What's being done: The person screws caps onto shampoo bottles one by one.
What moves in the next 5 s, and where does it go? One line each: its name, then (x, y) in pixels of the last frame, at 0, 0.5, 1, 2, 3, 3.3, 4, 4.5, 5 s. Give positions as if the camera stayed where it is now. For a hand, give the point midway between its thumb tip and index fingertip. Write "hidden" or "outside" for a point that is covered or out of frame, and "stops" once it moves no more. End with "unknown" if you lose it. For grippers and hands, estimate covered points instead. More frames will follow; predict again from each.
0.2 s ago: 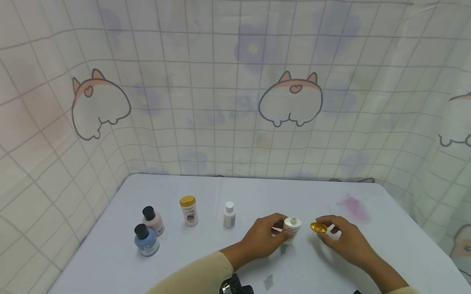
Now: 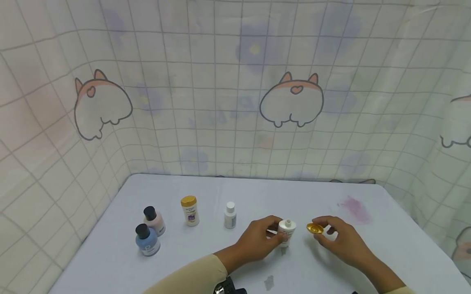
white shampoo bottle: (286, 231) (275, 235) (264, 237) stops
yellow bottle cap: (315, 229) (306, 231) (296, 234) (284, 233) (281, 231) (279, 228) (272, 225) stops
left hand: (285, 225) (274, 230) (264, 232) stops
right hand: (310, 227) (300, 229) (291, 232) (280, 232) (275, 228) (273, 226) (267, 222) stops

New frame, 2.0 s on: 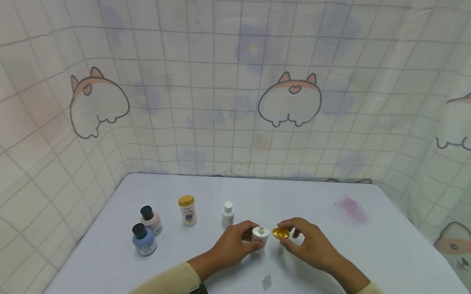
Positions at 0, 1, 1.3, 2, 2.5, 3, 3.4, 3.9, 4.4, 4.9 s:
yellow bottle cap: (281, 233) (278, 230) (276, 228) (270, 225) (267, 224) (266, 224) (265, 223) (263, 225) stops
right hand: (277, 231) (273, 228) (271, 226) (265, 222) (265, 222) (265, 221) (261, 222) (257, 223) stops

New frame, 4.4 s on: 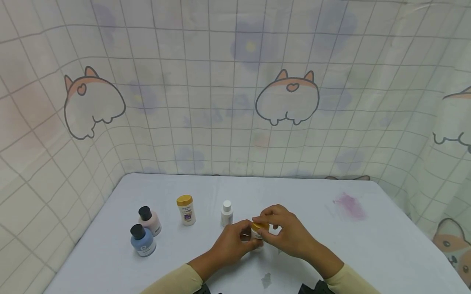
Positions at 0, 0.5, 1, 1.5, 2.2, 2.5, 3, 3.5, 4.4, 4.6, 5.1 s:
right hand: (254, 224) (256, 225) (260, 226) (259, 228) (262, 229) (260, 229) (261, 228) (260, 224) (257, 224) stops

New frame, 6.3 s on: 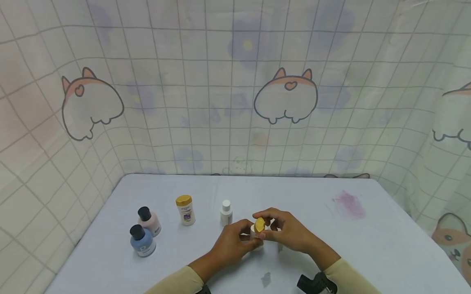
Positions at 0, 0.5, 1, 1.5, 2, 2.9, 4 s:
white shampoo bottle: (256, 235) (256, 235) (257, 235) (257, 235) (258, 235) (263, 226) (268, 215)
yellow bottle cap: (259, 225) (260, 225) (260, 225) (260, 226) (259, 225) (265, 215) (269, 204)
left hand: (258, 233) (259, 232) (259, 233) (258, 233) (259, 231) (264, 220) (268, 211)
right hand: (256, 223) (256, 224) (256, 225) (256, 225) (257, 225) (279, 219) (282, 217)

